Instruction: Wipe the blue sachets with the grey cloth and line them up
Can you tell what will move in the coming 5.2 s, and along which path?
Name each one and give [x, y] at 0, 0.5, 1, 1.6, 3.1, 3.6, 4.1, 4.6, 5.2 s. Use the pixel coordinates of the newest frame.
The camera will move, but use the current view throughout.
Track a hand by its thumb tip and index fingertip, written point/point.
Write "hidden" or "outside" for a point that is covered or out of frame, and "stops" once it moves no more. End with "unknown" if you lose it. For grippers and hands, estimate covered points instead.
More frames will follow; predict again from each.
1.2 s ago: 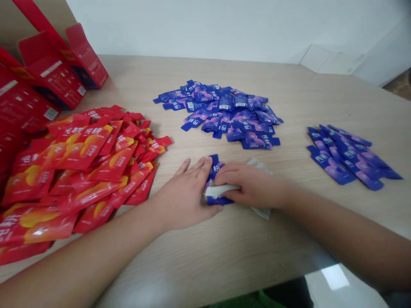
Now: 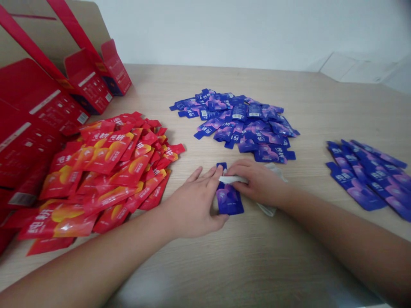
grey cloth: [266, 190] [260, 208] [260, 204] [257, 195] [269, 185] [269, 187] [269, 188] [263, 173] [271, 177]
left hand: [226, 217]/[225, 170] [222, 221]/[229, 174] [218, 219]/[229, 175] [230, 228]/[227, 175] [229, 222]/[225, 168] [229, 222]/[225, 169] [228, 223]/[226, 171] [229, 222]/[226, 170] [226, 211]/[226, 168]
right hand: [233, 184]/[225, 180] [236, 222]/[226, 220] [233, 211]/[220, 205] [239, 188]/[231, 183] [228, 200]/[221, 187] [230, 192]/[228, 185] [233, 203]/[228, 201] [237, 189]/[230, 192] [235, 178]/[227, 179]

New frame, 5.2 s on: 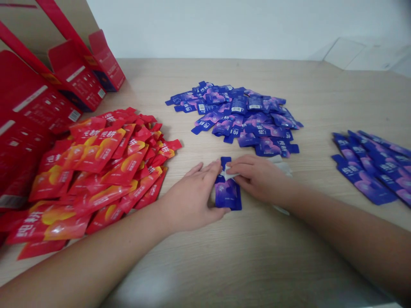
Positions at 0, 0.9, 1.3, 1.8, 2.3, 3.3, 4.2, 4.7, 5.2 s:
grey cloth: [273, 173] [277, 173] [277, 173] [269, 183] [270, 171] [269, 171] [270, 180] [266, 183] [272, 182]
blue sachet: [227, 187] [219, 171] [226, 193] [223, 192] [224, 192] [225, 191] [225, 191] [223, 191] [218, 170]
left hand: [226, 209]/[225, 164] [207, 182]/[223, 176] [233, 227]/[228, 170] [238, 228]/[225, 167] [233, 222]/[224, 167] [237, 222]/[221, 166] [233, 223]/[222, 167] [231, 217]/[223, 166] [215, 186]/[217, 168]
right hand: [235, 175]/[226, 175] [240, 172]/[238, 163] [238, 175]/[235, 166] [225, 203]/[221, 202] [233, 179]/[232, 175] [233, 180]/[229, 174] [235, 168]/[231, 163] [229, 192]/[222, 192] [245, 157]/[244, 154]

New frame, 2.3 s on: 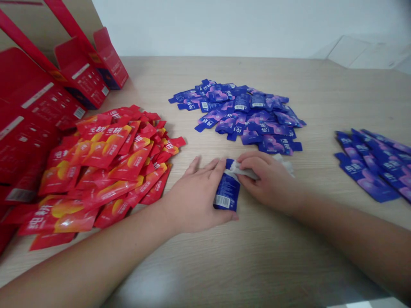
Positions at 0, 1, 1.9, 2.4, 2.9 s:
grey cloth: [273, 169] [272, 168] [272, 177] [268, 181] [274, 180]
blue sachet: [227, 188] [229, 187] [228, 187] [227, 188] [222, 167]
left hand: [237, 217]/[227, 163] [240, 217]/[225, 162] [236, 219]/[226, 163] [234, 213]/[227, 162] [219, 181]/[221, 165]
right hand: [236, 176]/[236, 172] [237, 176]/[233, 170] [239, 164]/[235, 160] [232, 188]/[226, 188] [248, 154]/[247, 151]

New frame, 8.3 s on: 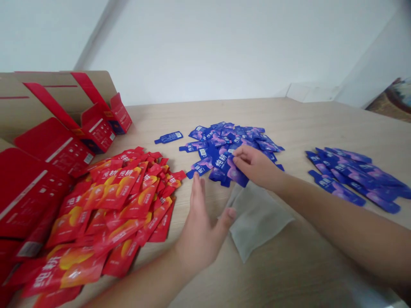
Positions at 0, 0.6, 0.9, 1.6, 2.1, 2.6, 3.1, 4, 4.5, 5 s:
grey cloth: [256, 218] [247, 203] [263, 209] [260, 205] [254, 205] [255, 201] [251, 204] [254, 214] [261, 205] [260, 217]
blue sachet: [230, 167] [211, 204] [222, 209] [225, 215] [226, 212] stops
left hand: [231, 210]/[202, 176] [214, 193]/[204, 177] [231, 221]/[217, 181] [242, 243]/[223, 189] [238, 242]/[221, 187] [238, 238]/[221, 188] [237, 241]/[222, 187] [234, 239]/[223, 188] [239, 240]/[223, 186] [234, 238]/[224, 190]
right hand: [232, 159]/[228, 160] [247, 219]/[239, 212] [242, 197]/[234, 183] [226, 210]/[222, 213] [230, 218]/[224, 218] [228, 221]/[225, 228] [232, 224]/[225, 224] [240, 238]/[231, 239] [231, 205]/[225, 206] [240, 238]/[234, 245]

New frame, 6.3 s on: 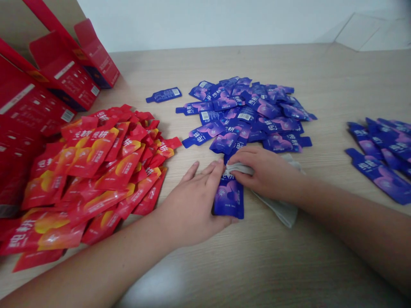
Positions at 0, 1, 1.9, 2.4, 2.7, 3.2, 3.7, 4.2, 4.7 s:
grey cloth: [276, 192] [274, 194] [274, 191] [273, 184] [271, 195] [272, 197] [274, 203] [279, 198] [276, 205]
blue sachet: [229, 191] [229, 190] [234, 186] [224, 167] [225, 185] [231, 210] [226, 190] [231, 197] [230, 197]
left hand: [236, 220]/[226, 164] [235, 219]/[222, 158] [251, 252]/[236, 177] [216, 187]/[224, 162] [236, 207]/[230, 172] [242, 264]/[239, 180] [245, 237]/[222, 161] [242, 231]/[229, 168] [226, 217]/[226, 166]
right hand: [234, 172]/[228, 167] [231, 179]/[225, 175] [236, 170]/[230, 163] [248, 153]/[246, 149] [238, 168]/[238, 152] [239, 176]/[235, 164] [237, 184]/[233, 170] [233, 203]/[234, 206] [238, 200]/[233, 194]

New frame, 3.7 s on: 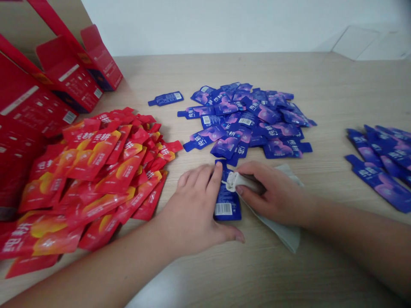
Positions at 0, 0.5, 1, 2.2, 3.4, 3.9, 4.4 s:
grey cloth: [276, 210] [280, 205] [278, 211] [275, 221] [274, 210] [277, 200] [277, 200]
blue sachet: [227, 195] [232, 202] [231, 203] [227, 198] [229, 196] [232, 198] [237, 200]
left hand: [246, 244]/[223, 166] [243, 237]/[230, 173] [227, 223]/[227, 170] [228, 223]/[229, 172] [235, 224]/[228, 167] [242, 217]/[229, 172] [234, 203]/[233, 175]
right hand: [239, 189]/[234, 175] [234, 208]/[235, 212] [239, 206]/[234, 200] [227, 217]/[227, 222] [231, 212]/[228, 217] [232, 177]/[229, 173] [233, 174]/[227, 168]

